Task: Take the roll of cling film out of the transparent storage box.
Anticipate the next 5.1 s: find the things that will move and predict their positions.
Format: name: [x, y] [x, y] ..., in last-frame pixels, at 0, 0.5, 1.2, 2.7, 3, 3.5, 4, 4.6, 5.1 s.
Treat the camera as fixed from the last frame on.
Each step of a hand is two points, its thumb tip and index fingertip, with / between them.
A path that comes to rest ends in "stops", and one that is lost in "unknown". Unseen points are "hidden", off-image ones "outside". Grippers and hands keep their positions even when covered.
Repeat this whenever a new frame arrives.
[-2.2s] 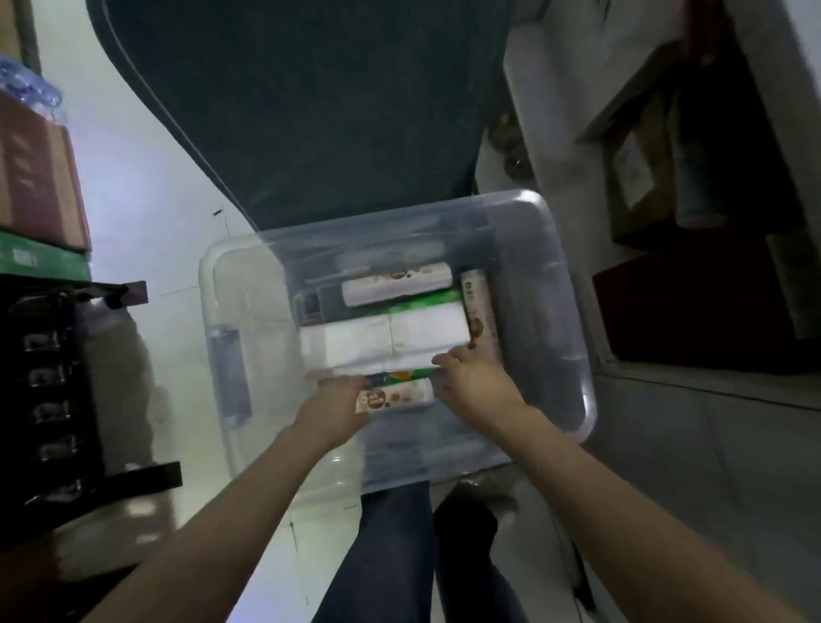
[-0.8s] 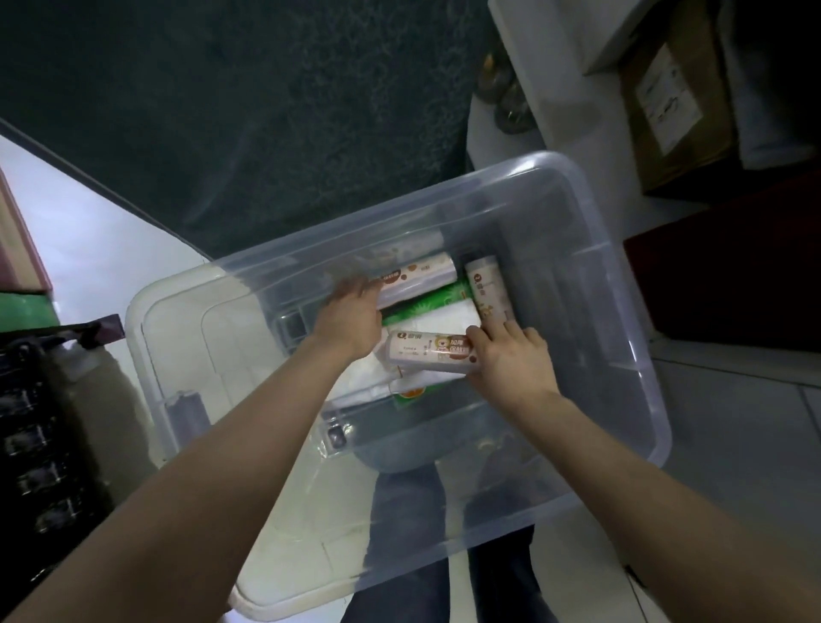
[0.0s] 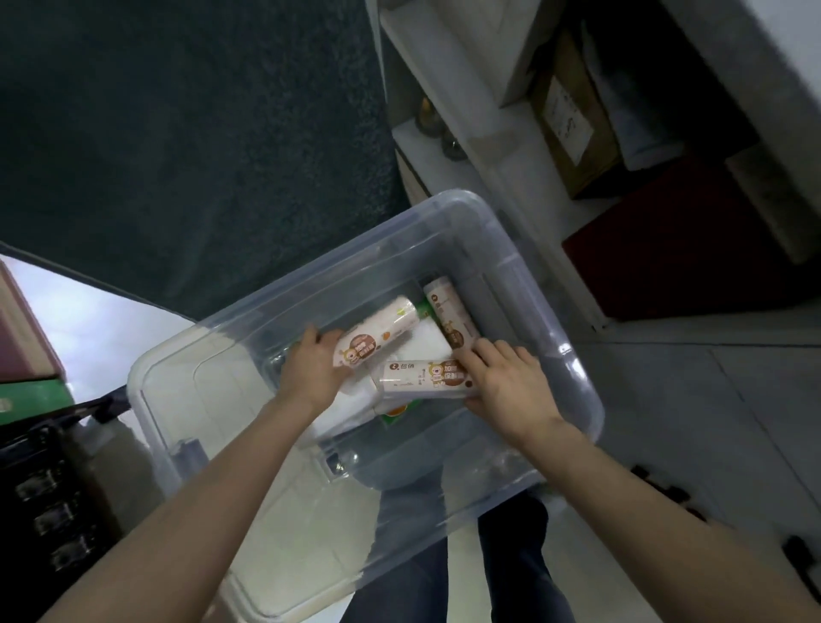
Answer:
cling film roll with printed label: [372, 334] [603, 236] hidden hidden hidden hidden outside outside outside
left hand: [353, 366]/[345, 334] [509, 307]/[553, 195] unknown
right hand: [467, 401]/[458, 358] outside unknown

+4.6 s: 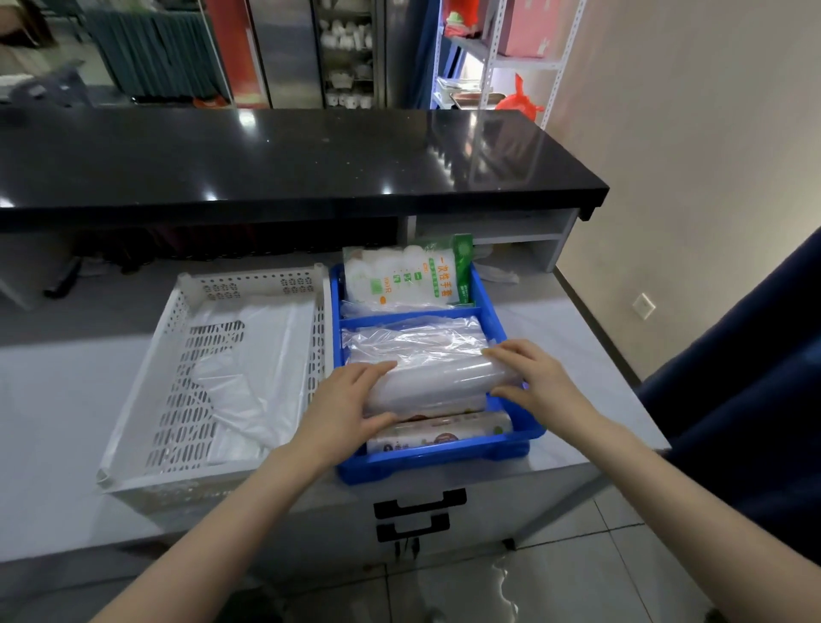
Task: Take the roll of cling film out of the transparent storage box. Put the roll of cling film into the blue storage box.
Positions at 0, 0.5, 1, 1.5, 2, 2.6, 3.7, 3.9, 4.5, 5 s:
unlabelled cling film roll: [443, 383] [433, 406] [409, 409] stops
banded bundle of white plastic bags: hidden hidden hidden outside outside outside outside outside outside [101, 408]
banded bundle of white plastic bags: hidden hidden hidden outside outside outside outside outside [136, 552] [187, 386]
left hand: [398, 413]/[394, 358] [388, 427]/[388, 384] [290, 435]/[282, 404] outside outside outside outside outside outside [140, 372]/[115, 371]
right hand: [497, 393]/[486, 353] [478, 420]/[467, 379] [355, 399]/[346, 379] outside outside outside outside outside [211, 509]/[201, 499] [238, 375]/[249, 361]

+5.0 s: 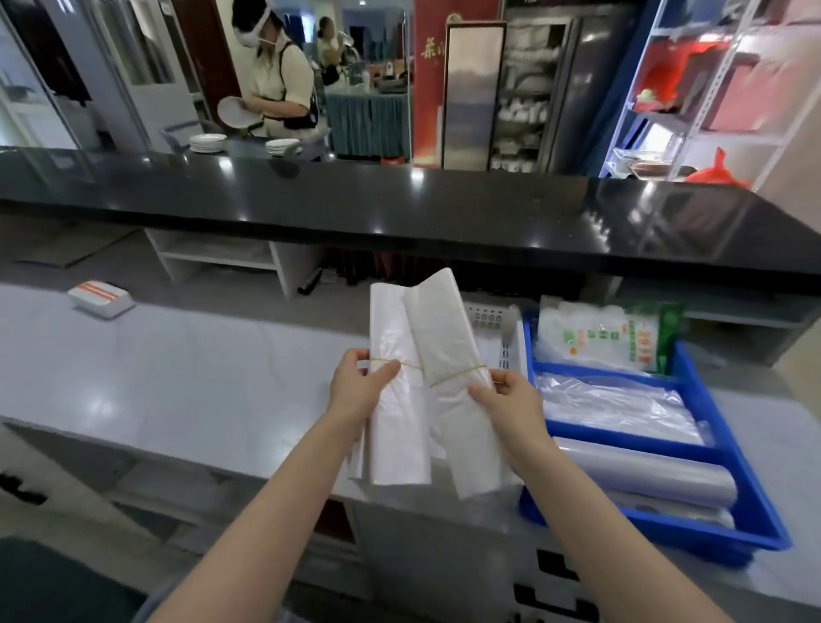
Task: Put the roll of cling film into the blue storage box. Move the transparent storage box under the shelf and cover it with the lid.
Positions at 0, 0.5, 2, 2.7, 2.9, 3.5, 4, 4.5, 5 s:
banded bundle of white plastic bags: [396, 382] [413, 360] [374, 383] [374, 383] [374, 383] [374, 383] hidden hidden hidden
banded bundle of white plastic bags: [453, 382] [459, 378] [436, 406] [436, 406] [436, 406] [436, 406] hidden hidden hidden
loose white plastic bag: [488, 347] hidden [496, 336] [452, 296] [430, 336] [439, 380] stops
left hand: [399, 363]/[380, 358] [419, 367]/[406, 351] [463, 399]/[453, 367] [414, 282]/[417, 287] [407, 336]/[396, 301] [435, 406]/[434, 373] [405, 385]/[400, 365] outside outside
right hand: [472, 385]/[478, 376] [470, 387]/[475, 388] [510, 317]/[503, 316] [473, 266]/[467, 256] [460, 339]/[467, 328] [455, 404]/[463, 371] [412, 385]/[406, 356] [239, 560]/[208, 544] outside/[215, 588]

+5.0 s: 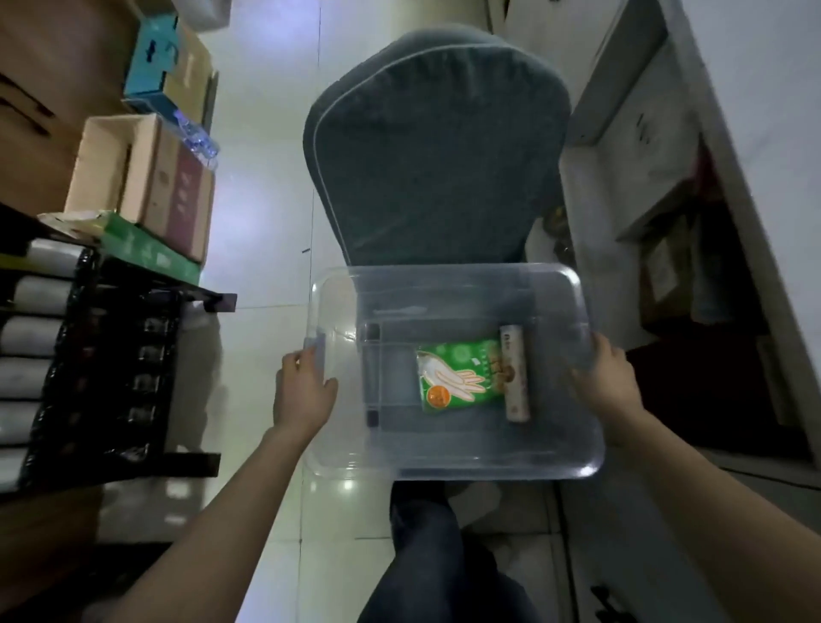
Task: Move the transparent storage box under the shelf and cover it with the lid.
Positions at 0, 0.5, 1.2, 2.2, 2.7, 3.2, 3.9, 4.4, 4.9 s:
transparent storage box: [452, 372] [437, 381] outside hidden hidden hidden hidden outside outside
left hand: [330, 382]/[311, 348] [314, 372]/[303, 352] [437, 567]/[448, 531] outside outside outside unknown
right hand: [569, 366]/[592, 334] [570, 384]/[594, 360] outside unknown

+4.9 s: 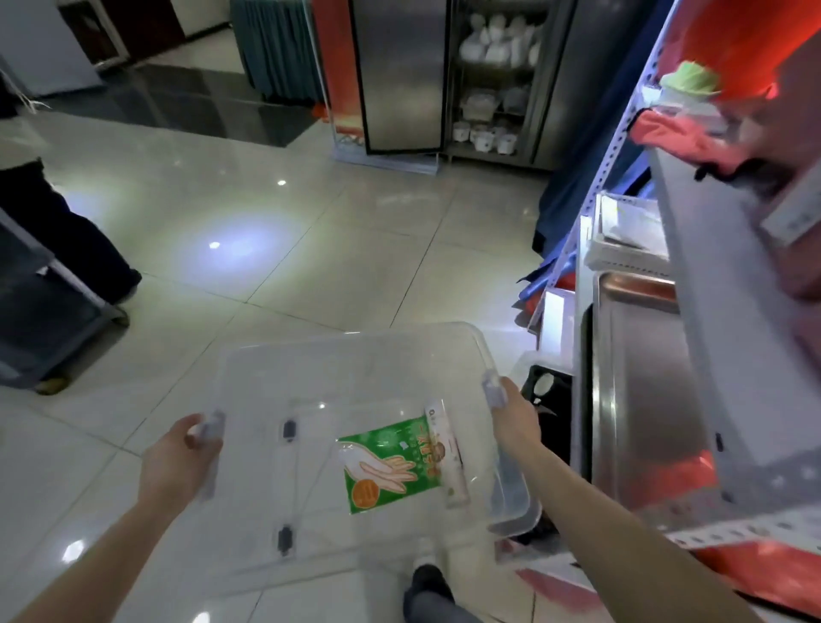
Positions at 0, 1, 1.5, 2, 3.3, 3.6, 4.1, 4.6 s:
transparent storage box: [357, 456] [452, 233] [488, 237] [482, 262] [468, 324] stops
transparent box lid: [523, 443] [523, 443] [523, 443] [523, 443] [523, 443] [612, 465] [553, 428] [533, 420]
left hand: [218, 433]/[200, 424] [410, 187]/[418, 178] [480, 186]/[489, 184] [504, 220]/[512, 221] [504, 300]/[517, 298] [500, 312]/[512, 311] [475, 316]/[489, 313] [472, 323]/[477, 324]
right hand: [497, 398]/[496, 382] [523, 266]/[532, 275] [513, 289]/[531, 298] [477, 308]/[483, 322] [505, 367]/[509, 385] [522, 361]/[526, 377] [463, 343]/[466, 345] [414, 359]/[420, 354]

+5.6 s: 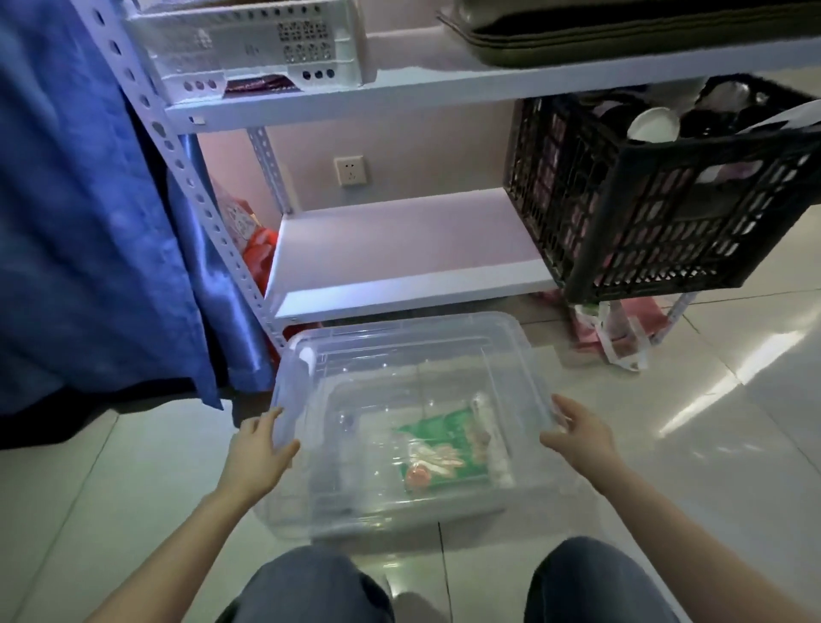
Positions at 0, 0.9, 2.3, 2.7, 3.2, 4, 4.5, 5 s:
transparent storage box: [417, 439] [417, 439] [417, 439] [417, 439] [411, 442] [412, 411] [413, 274] [401, 263]
transparent box lid: [413, 417] [413, 414] [411, 433] [413, 434] [415, 431] [416, 390] [412, 244] [408, 241]
left hand: [297, 444]/[279, 411] [282, 439]/[274, 423] [291, 437]/[253, 429] [287, 435]/[260, 435] [281, 434]/[265, 435] [253, 411]/[228, 378] [214, 254]/[184, 224] [248, 237]/[229, 217]
right hand: [542, 440]/[555, 400] [537, 408]/[548, 384] [537, 416]/[565, 403] [534, 415]/[550, 408] [536, 410]/[543, 421] [559, 381]/[581, 344] [596, 229]/[629, 177] [560, 217]/[578, 189]

